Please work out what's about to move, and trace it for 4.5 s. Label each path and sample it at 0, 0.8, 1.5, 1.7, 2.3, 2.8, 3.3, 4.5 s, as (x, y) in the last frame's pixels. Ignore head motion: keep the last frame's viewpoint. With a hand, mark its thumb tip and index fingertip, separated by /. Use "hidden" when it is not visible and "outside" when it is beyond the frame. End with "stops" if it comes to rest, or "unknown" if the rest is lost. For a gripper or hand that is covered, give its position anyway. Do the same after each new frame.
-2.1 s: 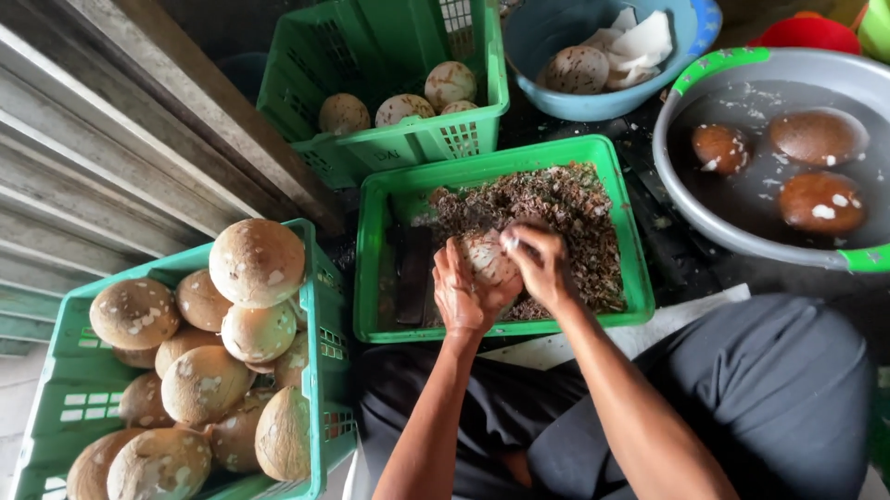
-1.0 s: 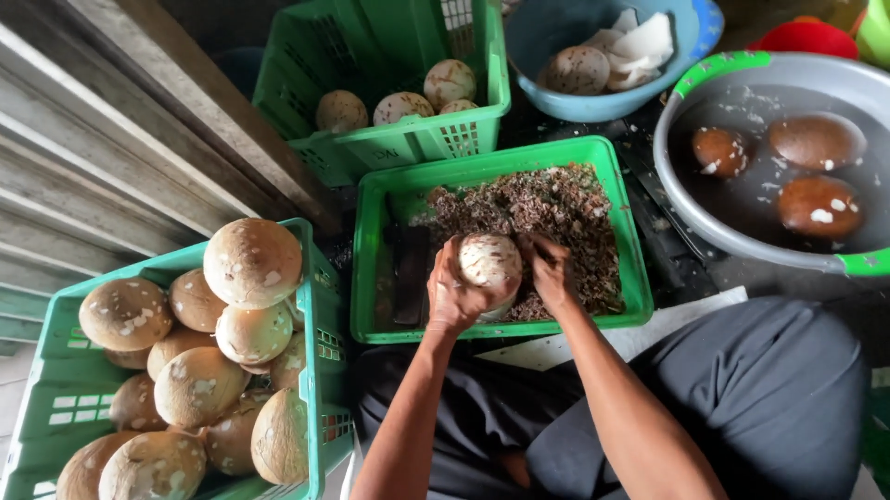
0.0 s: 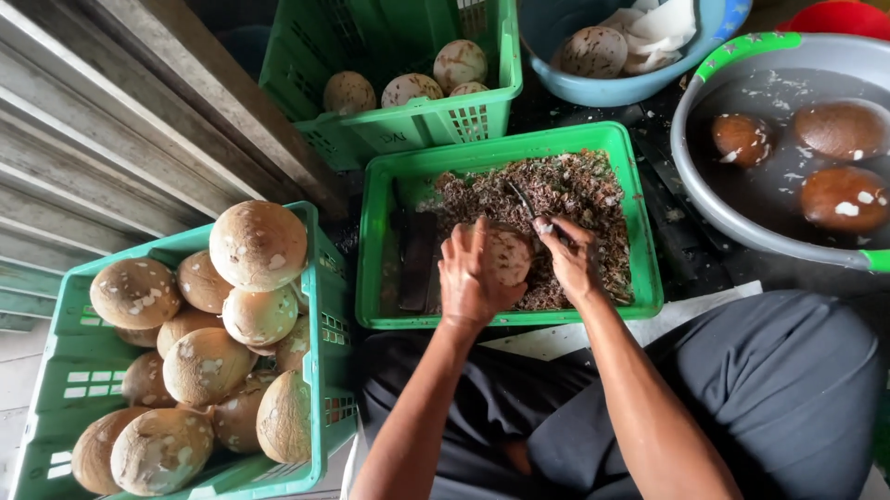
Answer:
dark peeling knife: (534, 214) (497, 236) (521, 226) (521, 229) (522, 214) (526, 207) (512, 219) (488, 234)
left hand: (521, 292)/(482, 217) (501, 277)/(475, 220) (508, 280)/(473, 220) (503, 277)/(476, 219) (520, 287)/(486, 218) (522, 284)/(485, 217) (518, 288)/(485, 219) (517, 273)/(480, 216)
right hand: (537, 224)/(536, 216) (496, 237)/(496, 233) (508, 231)/(516, 221) (504, 229)/(510, 224) (520, 221)/(518, 218) (527, 213)/(517, 212) (494, 222)/(501, 206) (502, 245)/(499, 240)

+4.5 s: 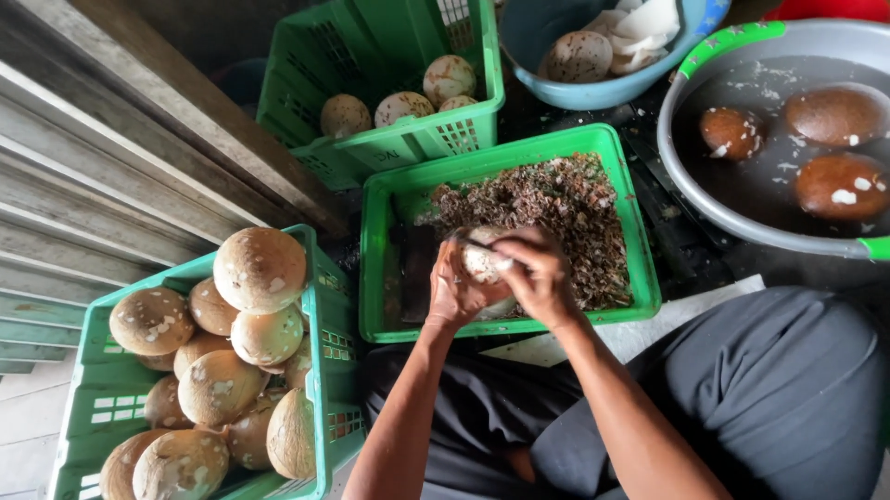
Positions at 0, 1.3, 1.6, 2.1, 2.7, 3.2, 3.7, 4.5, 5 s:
dark peeling knife: (481, 246) (464, 246) (455, 236) (518, 220) (495, 237) (492, 244) (515, 240) (548, 203) (492, 217)
left hand: (514, 282)/(475, 227) (514, 283)/(473, 227) (507, 283)/(468, 240) (526, 291)/(454, 218) (514, 288)/(465, 232) (511, 285)/(465, 236) (511, 282)/(458, 224) (504, 293)/(459, 211) (514, 290)/(469, 224)
right hand: (496, 257)/(493, 251) (478, 255)/(476, 244) (476, 239)/(472, 228) (514, 232)/(518, 228) (489, 244)/(488, 240) (490, 252)/(494, 241) (505, 246)/(519, 228) (553, 220)/(547, 215) (488, 223)/(489, 218)

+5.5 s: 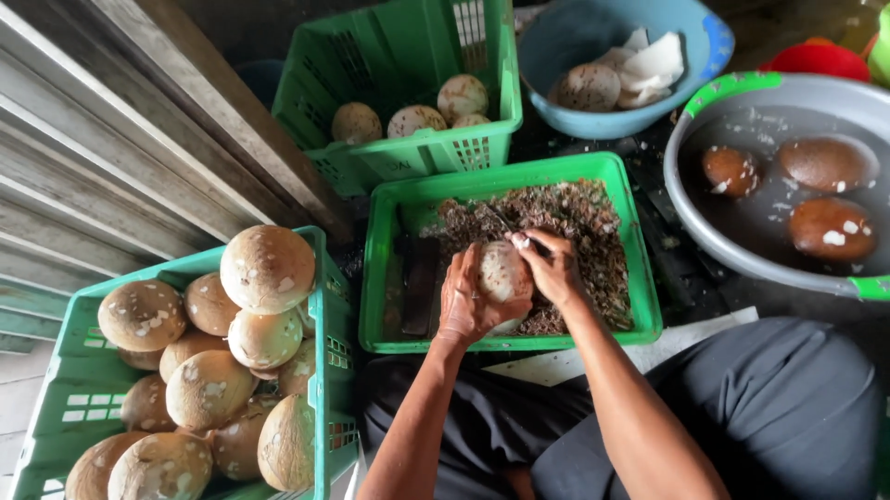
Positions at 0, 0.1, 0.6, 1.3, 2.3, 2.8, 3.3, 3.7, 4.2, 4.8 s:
dark peeling knife: (515, 233) (508, 239) (529, 230) (506, 251) (519, 238) (527, 229) (521, 234) (521, 246) (520, 240) (487, 245)
left hand: (527, 313)/(481, 245) (525, 310)/(479, 244) (508, 290)/(475, 240) (522, 304)/(479, 240) (521, 304)/(477, 237) (516, 302)/(483, 243) (530, 310)/(484, 241) (512, 300)/(480, 238) (529, 308)/(475, 243) (520, 308)/(481, 241)
right hand: (516, 246)/(519, 235) (505, 247)/(502, 242) (535, 246)/(531, 238) (506, 256)/(503, 253) (504, 246)/(511, 236) (530, 233)/(527, 228) (512, 244)/(512, 235) (513, 249)/(515, 243) (518, 250)/(525, 243) (503, 261)/(499, 254)

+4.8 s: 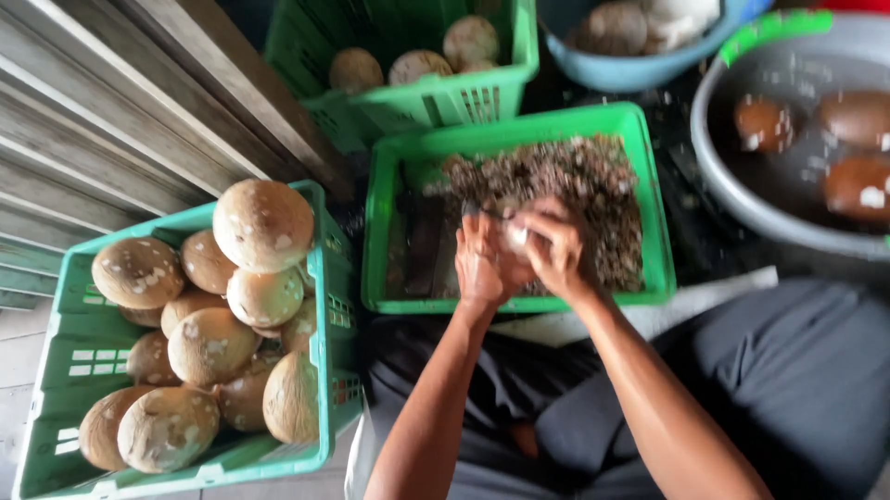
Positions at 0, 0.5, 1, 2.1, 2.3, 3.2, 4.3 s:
partly peeled white coconut: (506, 243) (510, 247) (514, 225) (513, 239) (512, 239) (515, 245) (515, 236)
dark peeling knife: (499, 215) (521, 231) (537, 203) (510, 202) (519, 204) (564, 207) (534, 211)
left hand: (531, 282)/(493, 210) (538, 285)/(485, 210) (530, 256)/(489, 194) (539, 279)/(492, 209) (541, 282)/(493, 212) (531, 276)/(493, 213) (527, 271)/(486, 212)
right hand: (516, 232)/(512, 224) (526, 234)/(523, 225) (535, 211)/(538, 205) (514, 211)/(514, 205) (520, 221)/(517, 216) (561, 217)/(560, 209) (528, 217)/(533, 208)

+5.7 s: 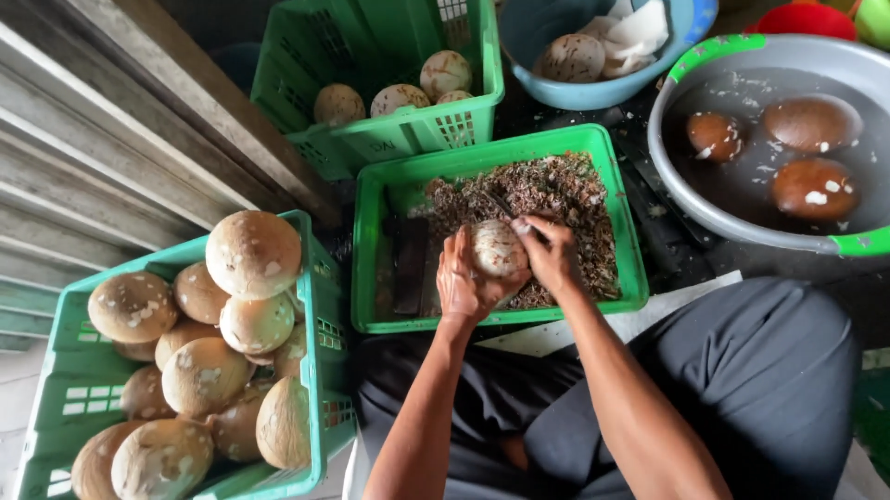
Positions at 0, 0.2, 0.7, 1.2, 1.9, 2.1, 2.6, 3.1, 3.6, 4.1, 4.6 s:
dark peeling knife: (513, 217) (517, 225) (489, 227) (542, 213) (499, 224) (498, 219) (506, 214) (516, 212) (484, 226) (491, 224) (499, 232)
left hand: (521, 283)/(468, 225) (506, 287)/(462, 226) (520, 281)/(469, 229) (497, 310)/(479, 220) (515, 289)/(472, 229) (513, 291)/(470, 232) (512, 284)/(467, 221) (491, 266)/(465, 228) (505, 276)/(471, 226) (509, 272)/(469, 226) (489, 259)/(464, 218)
right hand: (516, 227)/(518, 221) (517, 236)/(521, 223) (492, 234)/(495, 225) (546, 228)/(545, 223) (491, 233)/(490, 230) (488, 222)/(488, 221) (505, 222)/(505, 219) (515, 222)/(510, 220) (481, 226)/(479, 226) (493, 227)/(488, 229) (499, 239)/(504, 229)

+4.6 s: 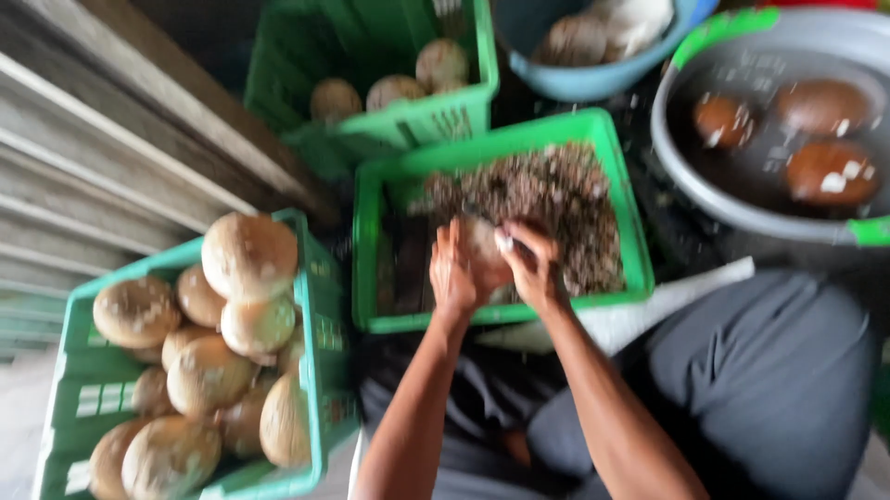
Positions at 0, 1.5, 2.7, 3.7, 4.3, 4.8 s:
dark peeling knife: (496, 229) (505, 219) (533, 221) (506, 213) (489, 218) (535, 214)
left hand: (486, 257)/(460, 215) (512, 279)/(464, 223) (523, 284)/(468, 204) (503, 286)/(472, 214) (509, 278)/(465, 221) (497, 296)/(478, 205)
right hand: (496, 236)/(502, 226) (506, 229)/(501, 228) (521, 223)/(521, 219) (498, 217)/(495, 209) (488, 224)/(492, 218) (537, 223)/(533, 222)

